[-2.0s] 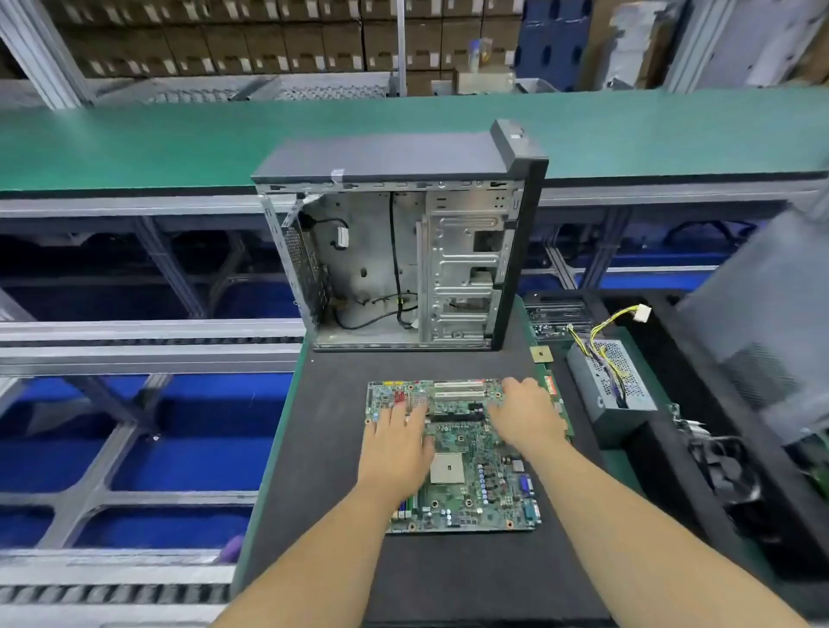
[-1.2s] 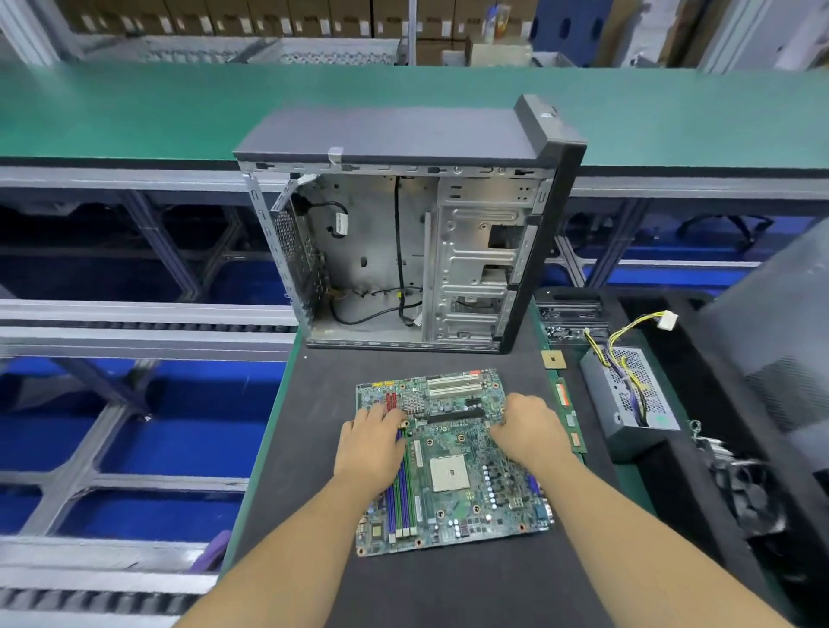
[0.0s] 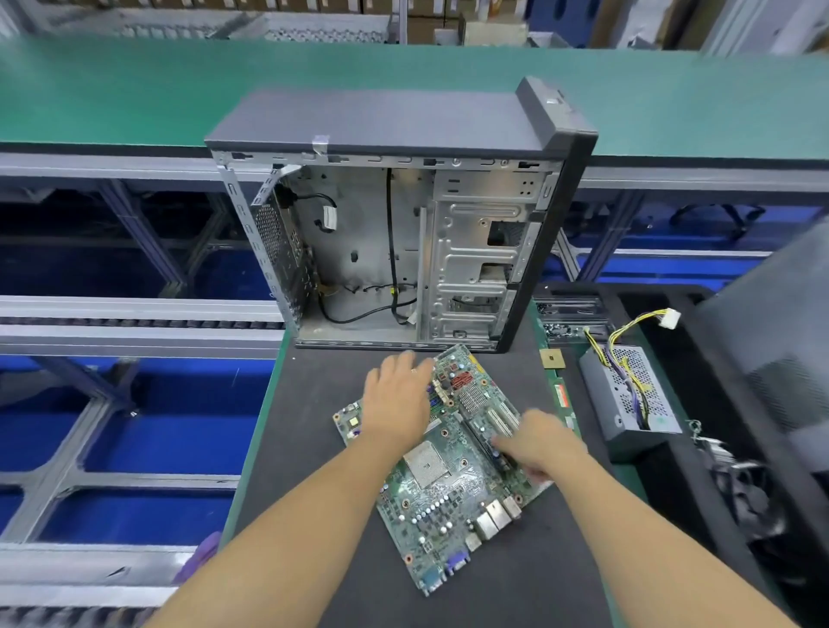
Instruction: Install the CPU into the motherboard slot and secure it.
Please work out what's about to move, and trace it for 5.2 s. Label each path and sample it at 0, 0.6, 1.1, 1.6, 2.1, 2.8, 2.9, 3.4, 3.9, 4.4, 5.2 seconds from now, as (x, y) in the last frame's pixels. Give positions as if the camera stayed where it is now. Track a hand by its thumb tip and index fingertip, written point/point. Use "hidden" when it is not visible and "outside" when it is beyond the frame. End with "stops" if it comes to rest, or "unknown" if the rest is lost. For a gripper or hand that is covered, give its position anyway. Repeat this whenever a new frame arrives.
green motherboard: (444, 466) (445, 463) (461, 466) stops
square CPU chip: (552, 357) (552, 357) (552, 357) (552, 357) (552, 357) (552, 357) (552, 357) (552, 357) hidden hidden (473, 426)
left hand: (419, 395)/(428, 361) (378, 408)/(346, 397) (402, 404)/(378, 372) (407, 441)/(380, 398) (437, 462)/(380, 396) (434, 460)/(383, 400) (433, 460)/(383, 400) (441, 454)/(399, 394) (458, 439)/(429, 399) (456, 439)/(427, 409) (455, 437)/(433, 403)
right hand: (496, 443)/(528, 454) (463, 419)/(505, 407) (496, 429)/(530, 449) (442, 481)/(453, 460) (456, 469)/(461, 470) (444, 415)/(449, 400) (445, 415)/(449, 401) (468, 394)/(473, 400) (560, 377)/(551, 364) (559, 371)/(529, 347) (474, 424)/(473, 415)

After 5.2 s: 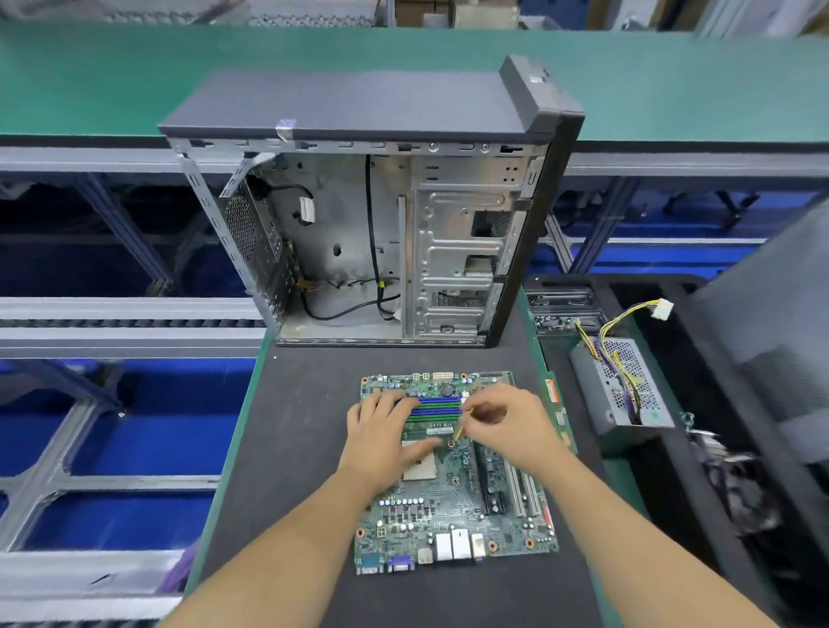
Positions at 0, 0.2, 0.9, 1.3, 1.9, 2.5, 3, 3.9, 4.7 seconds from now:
square CPU chip: (460, 426) (439, 459) (420, 463) (422, 458) (416, 461) (415, 456) (420, 460) (413, 463) (414, 456)
left hand: (442, 438)/(420, 401) (440, 434)/(424, 401) (429, 481)/(421, 442) (434, 476)/(422, 441) (426, 481)/(415, 444) (402, 476)/(399, 459) (407, 481)/(401, 461) (406, 474)/(410, 438) (416, 472)/(409, 438)
right hand: (461, 424)/(458, 415) (445, 466)/(442, 460) (433, 474)/(430, 456) (431, 453)/(440, 440) (433, 428)/(439, 456) (402, 472)/(421, 428) (419, 477)/(425, 464) (411, 479)/(416, 431) (417, 470)/(419, 445)

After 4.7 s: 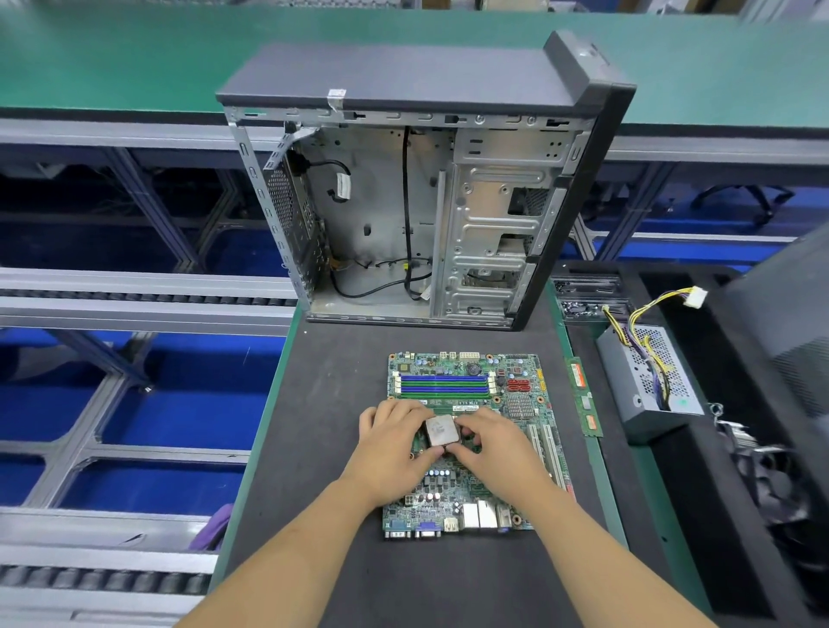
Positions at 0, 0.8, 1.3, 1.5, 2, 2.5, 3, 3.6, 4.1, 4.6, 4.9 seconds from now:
left hand: (443, 445)/(436, 413) (436, 450)/(421, 431) (421, 448)/(412, 410) (384, 431)/(381, 403) (375, 434)/(373, 413) (375, 436)/(372, 416) stops
right hand: (444, 443)/(445, 421) (426, 442)/(442, 444) (445, 448)/(447, 421) (447, 449)/(447, 418) (447, 449)/(444, 416) (444, 448)/(443, 413) (437, 453)/(443, 410) stops

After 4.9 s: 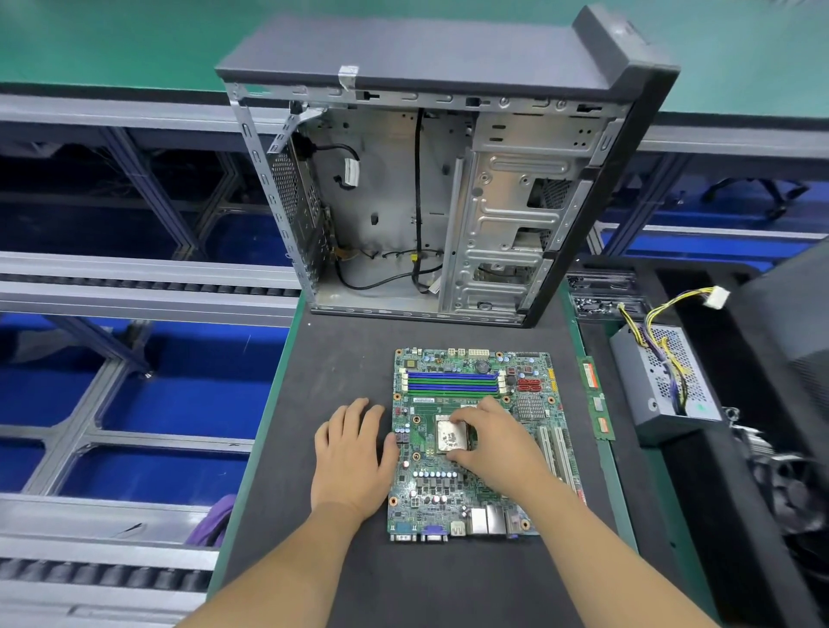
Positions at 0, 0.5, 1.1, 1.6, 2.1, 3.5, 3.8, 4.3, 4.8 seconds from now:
square CPU chip: (451, 435) (458, 416) (460, 401) (464, 408) (465, 413) (461, 417) (476, 419) (468, 455) (457, 436)
left hand: (387, 435)/(379, 414) (388, 390)/(400, 387) (439, 375)/(458, 377) (454, 391)/(483, 397) (465, 386)/(481, 395) (440, 381)/(493, 408) (402, 387)/(412, 408) (366, 437)/(359, 417) (372, 442)/(361, 423)
right hand: (441, 450)/(448, 411) (452, 434)/(460, 398) (453, 420)/(459, 384) (457, 430)/(464, 393) (453, 444)/(455, 382) (459, 439)/(465, 401) (467, 437)/(480, 405) (457, 471)/(464, 442) (449, 453)/(457, 417)

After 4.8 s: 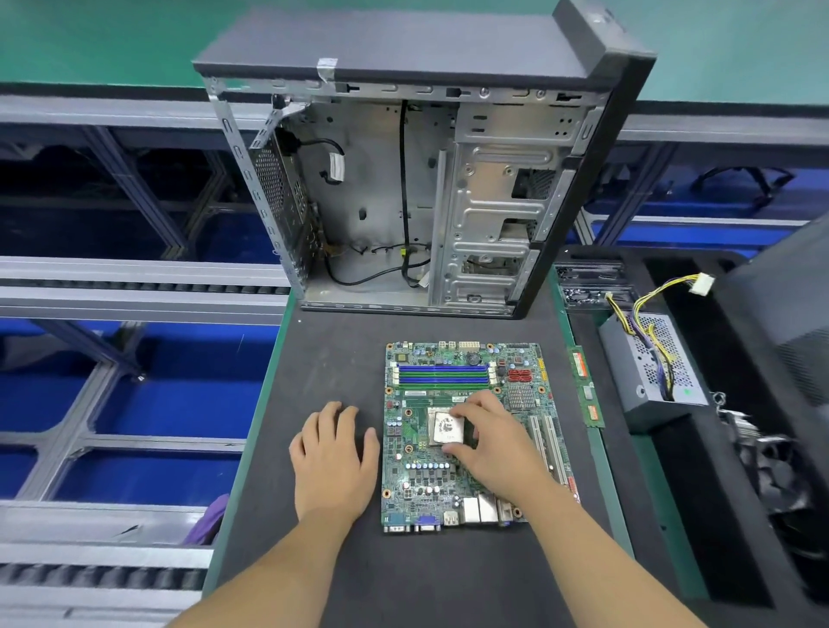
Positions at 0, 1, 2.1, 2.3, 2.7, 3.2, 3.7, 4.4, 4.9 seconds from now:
left hand: (364, 435)/(353, 417) (366, 434)/(353, 419) (366, 434)/(353, 419) (366, 433)/(353, 418) (366, 433)/(353, 418) (366, 435)/(353, 419) (366, 433)/(354, 416) (449, 412)/(425, 365) (449, 412)/(427, 367)
right hand: (441, 444)/(448, 409) (436, 441)/(442, 406) (437, 437)/(443, 405) (437, 438)/(444, 406) (438, 437)/(443, 406) (440, 439)/(444, 408) (436, 439)/(437, 405) (464, 421)/(462, 420) (465, 452)/(463, 452)

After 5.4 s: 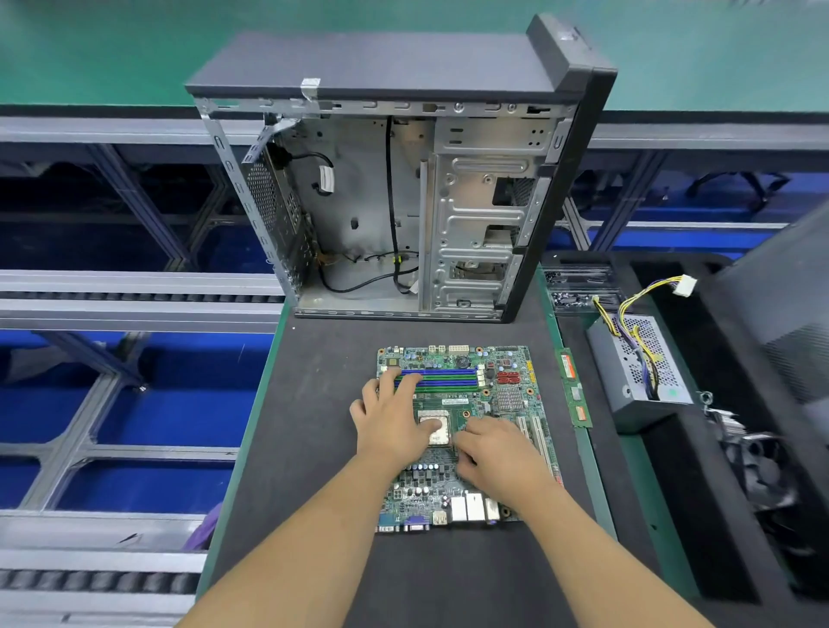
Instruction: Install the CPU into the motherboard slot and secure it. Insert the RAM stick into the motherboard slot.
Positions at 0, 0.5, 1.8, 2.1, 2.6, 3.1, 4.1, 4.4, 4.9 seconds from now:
green RAM stick: (574, 387) (574, 387) (499, 347) (431, 359) (425, 365) (429, 366) (434, 363) stops
left hand: (439, 417)/(418, 374) (438, 418)/(418, 376) (379, 363)/(379, 348) (375, 359)/(388, 352) (384, 359)/(393, 355) stops
right hand: (463, 456)/(465, 458) (455, 456)/(447, 447) (525, 356)/(512, 349) (468, 349)/(451, 347) (455, 357)/(440, 354) (458, 358)/(451, 359) (491, 357)/(471, 359) (487, 356)/(477, 357) (486, 352)/(477, 354)

